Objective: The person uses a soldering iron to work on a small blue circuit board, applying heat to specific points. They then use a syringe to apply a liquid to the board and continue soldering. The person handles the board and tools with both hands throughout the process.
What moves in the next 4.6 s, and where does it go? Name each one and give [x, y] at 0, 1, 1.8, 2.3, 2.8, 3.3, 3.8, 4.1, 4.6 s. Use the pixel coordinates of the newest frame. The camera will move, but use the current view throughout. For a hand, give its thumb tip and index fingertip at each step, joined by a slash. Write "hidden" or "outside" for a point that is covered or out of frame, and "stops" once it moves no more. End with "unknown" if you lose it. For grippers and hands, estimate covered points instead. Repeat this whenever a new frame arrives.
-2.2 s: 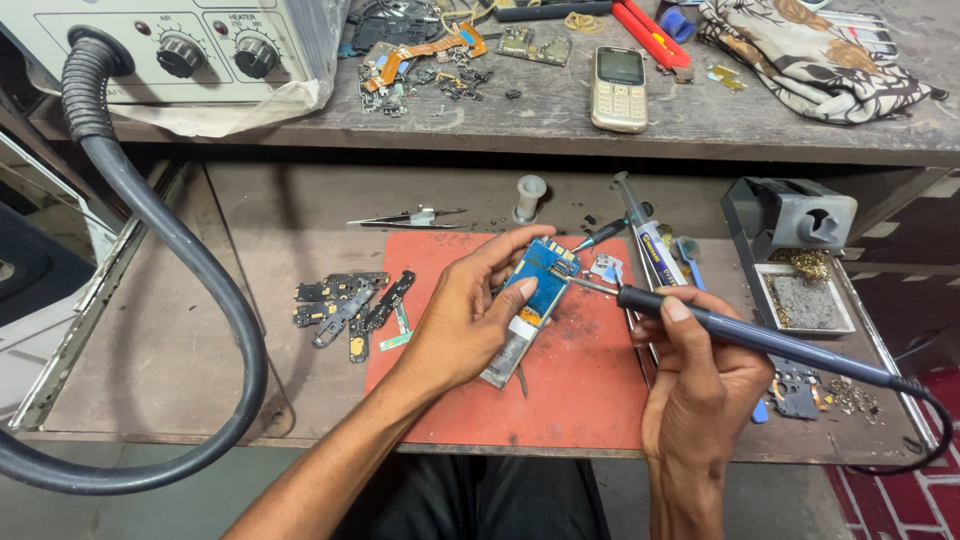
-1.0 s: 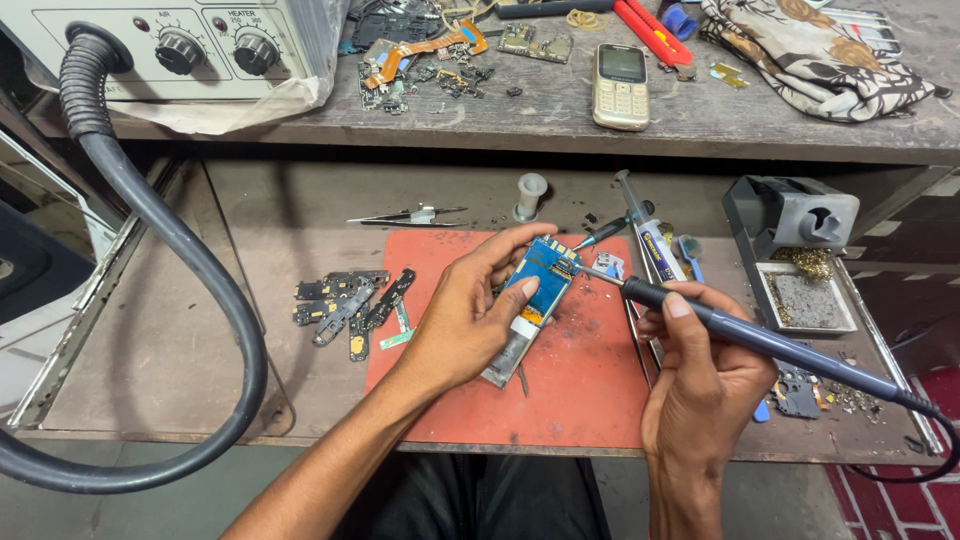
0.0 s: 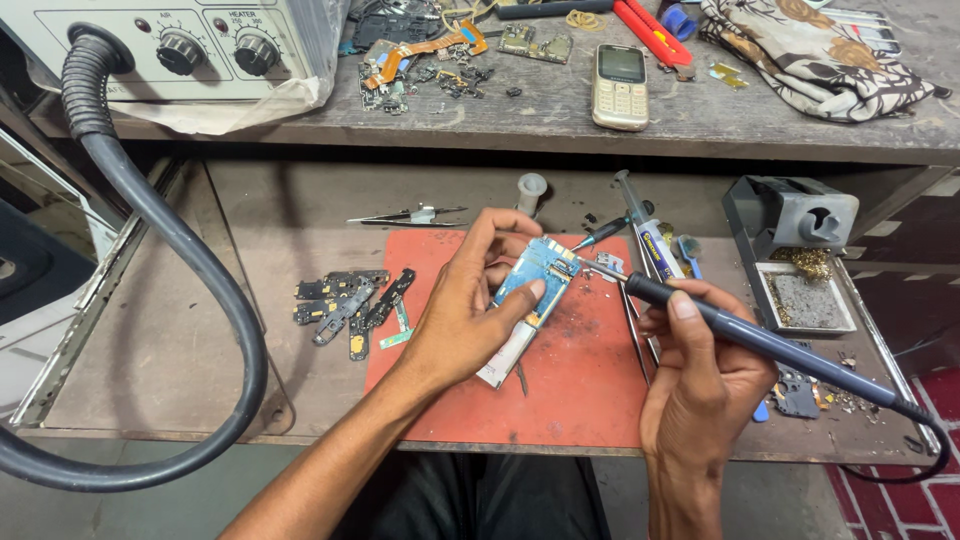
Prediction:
blue and black soldering iron: [737, 330] [744, 307] [750, 335] [748, 342] [745, 353] [737, 354] [736, 350] stops
left hand: [542, 288]/[540, 233] [559, 306]/[528, 281] [544, 285]/[534, 277] stops
right hand: [678, 300]/[679, 281] [752, 292]/[721, 270] [677, 301]/[687, 289] [669, 303]/[682, 291] [660, 312]/[676, 300] [640, 314]/[655, 304] [634, 307]/[647, 303] stops

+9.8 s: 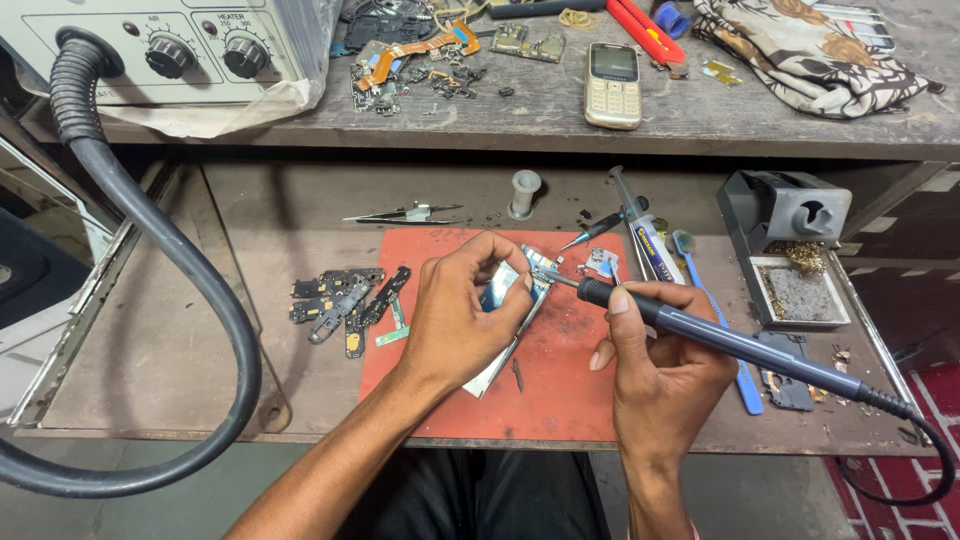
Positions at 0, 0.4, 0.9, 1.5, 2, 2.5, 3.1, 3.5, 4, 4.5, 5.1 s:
blue circuit board with attached silver display: [506, 305] [505, 302] [506, 300] [507, 301] [507, 301] [506, 301] [507, 300] [510, 301] [524, 311] [536, 313] [531, 319]
blue and black soldering iron: [713, 336] [716, 332] [718, 332] [721, 336] [717, 334] [719, 333] [719, 333] [712, 331] [693, 339] [670, 339] [671, 338]
left hand: [524, 281]/[518, 275] [525, 277]/[521, 272] [525, 277]/[521, 271] [528, 278]/[521, 270] [526, 277]/[521, 270] [525, 278]/[518, 270] [522, 280]/[516, 273] [520, 276]/[511, 268] [527, 265]/[521, 258] [543, 279]/[546, 266] [542, 272]/[544, 256]
right hand: [617, 295]/[625, 294] [621, 291]/[629, 296] [619, 290]/[630, 291] [624, 294]/[634, 297] [619, 293]/[629, 293] [621, 291]/[630, 296] [621, 289]/[630, 294] [616, 290]/[625, 292] [628, 282]/[638, 250] [594, 295]/[613, 264] [593, 299]/[611, 265]

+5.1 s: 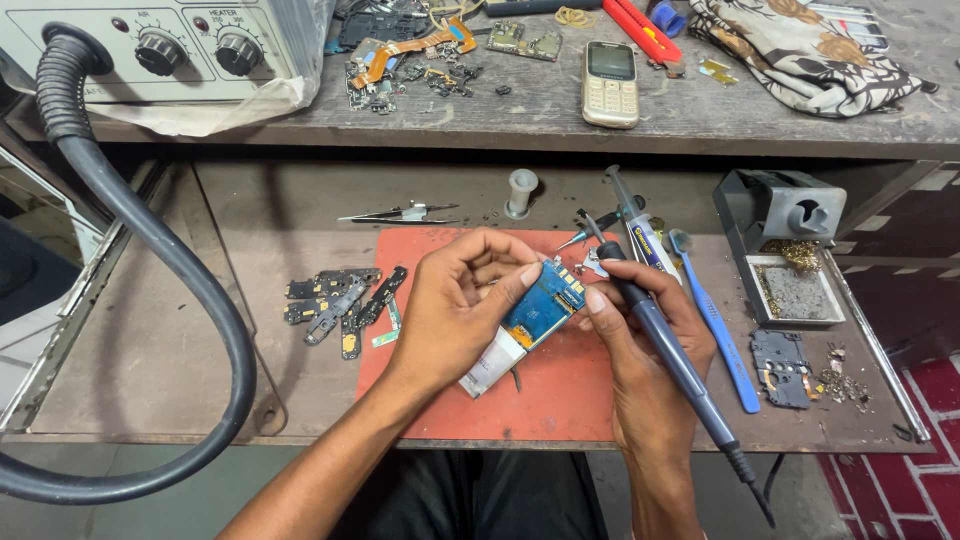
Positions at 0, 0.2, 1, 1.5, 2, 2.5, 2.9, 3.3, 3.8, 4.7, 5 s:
blue circuit board with attached silver display: [526, 321] [528, 322] [517, 323] [526, 316] [520, 278] [525, 269] [527, 271] [525, 271] [529, 272] [526, 298] [526, 303]
blue and black soldering iron: [666, 339] [667, 340] [670, 342] [676, 342] [705, 326] [724, 302] [715, 294] [707, 291] [712, 296] [794, 326] [824, 335]
left hand: [538, 274]/[539, 257] [550, 291]/[549, 260] [462, 228]/[461, 184] [561, 351]/[529, 241] [527, 304]/[517, 225] [533, 293]/[533, 215] [532, 294]/[537, 223] [529, 294]/[534, 221] [535, 299]/[548, 215] [543, 329]/[540, 257] [553, 326]/[544, 261]
right hand: [589, 300]/[607, 267] [588, 301]/[607, 267] [590, 299]/[608, 264] [589, 299]/[612, 266] [626, 321]/[655, 246] [661, 338]/[685, 226] [652, 338]/[684, 223] [649, 332]/[680, 223] [661, 273]/[680, 233] [765, 274]/[737, 261] [780, 285]/[768, 268]

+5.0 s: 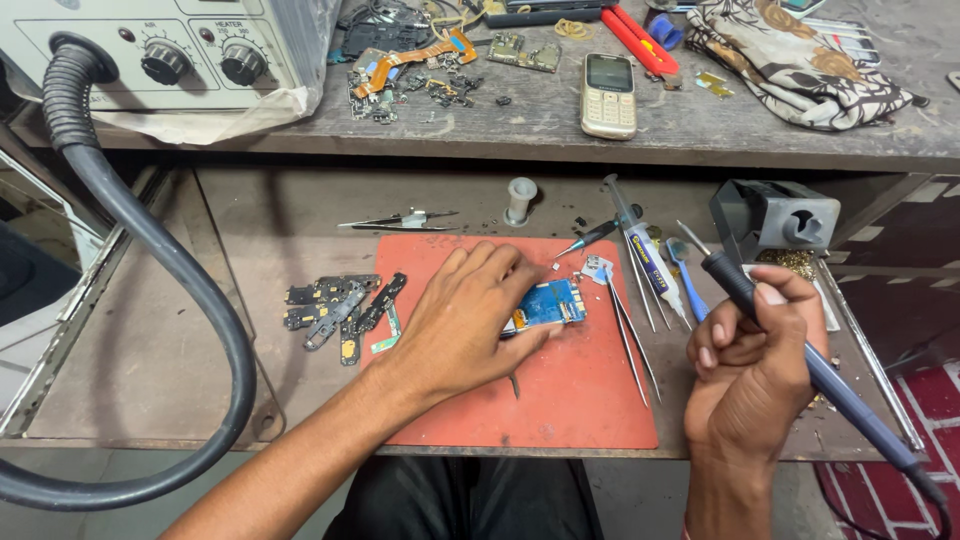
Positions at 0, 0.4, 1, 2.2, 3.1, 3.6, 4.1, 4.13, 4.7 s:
blue circuit board with attached silver display: [525, 312] [519, 310] [509, 307] [509, 307] [509, 307] [509, 307] [527, 303] [529, 303] [549, 298]
blue and black soldering iron: [799, 347] [809, 332] [824, 345] [778, 425] stops
flux paste syringe: [638, 246] [638, 246] [638, 246] [638, 246] [647, 264] [649, 266] [660, 257] [658, 255] [685, 253]
blue toothbrush: [696, 305] [696, 305] [711, 328] [670, 329] [675, 311] stops
left hand: [551, 335]/[542, 271] [611, 267]/[610, 213] [683, 329]/[713, 309] [650, 303]/[681, 269] [637, 262]/[652, 257] [612, 274]/[652, 267] [609, 282]/[660, 284] [606, 281]/[661, 281] [606, 303]/[608, 249]
right hand: [772, 296]/[760, 280] [828, 321]/[776, 273] [850, 361]/[790, 299] [777, 340]/[723, 279] [796, 319]/[771, 282] [790, 315]/[769, 289] [687, 256]/[657, 226] [687, 254]/[656, 225] [706, 240]/[678, 220]

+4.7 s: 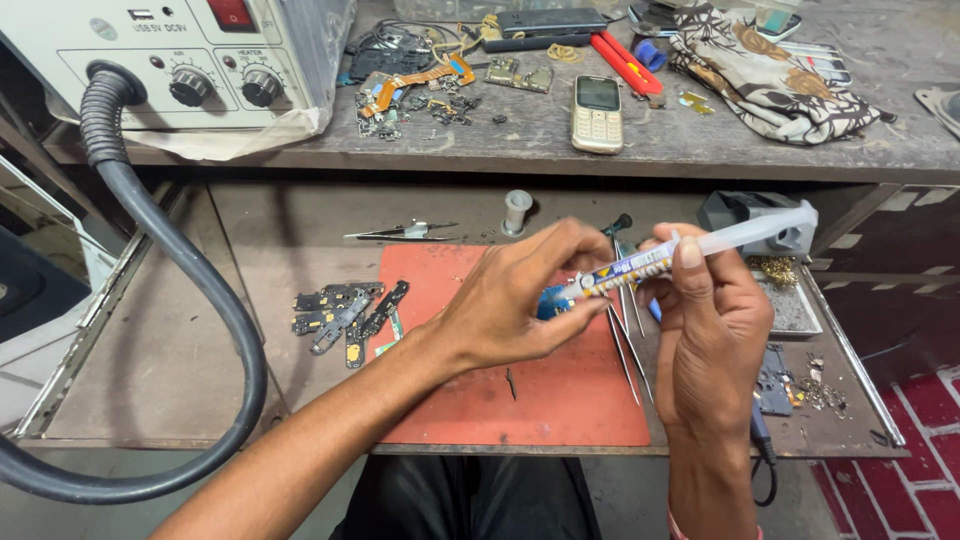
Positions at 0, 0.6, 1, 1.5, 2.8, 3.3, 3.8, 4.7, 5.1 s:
flux paste syringe: [667, 258] [669, 294] [668, 287] [698, 300] [695, 321] stops
left hand: [598, 308]/[600, 257] [586, 324]/[595, 285] [582, 324]/[599, 275] [574, 349]/[549, 275] [556, 337]/[550, 281] stops
right hand: [690, 248]/[664, 230] [889, 299]/[691, 288] [850, 279]/[680, 283] [867, 311]/[711, 332] [849, 348]/[719, 347] [841, 345]/[715, 340] [833, 343]/[709, 340] [824, 345]/[708, 341] [823, 346]/[709, 340]

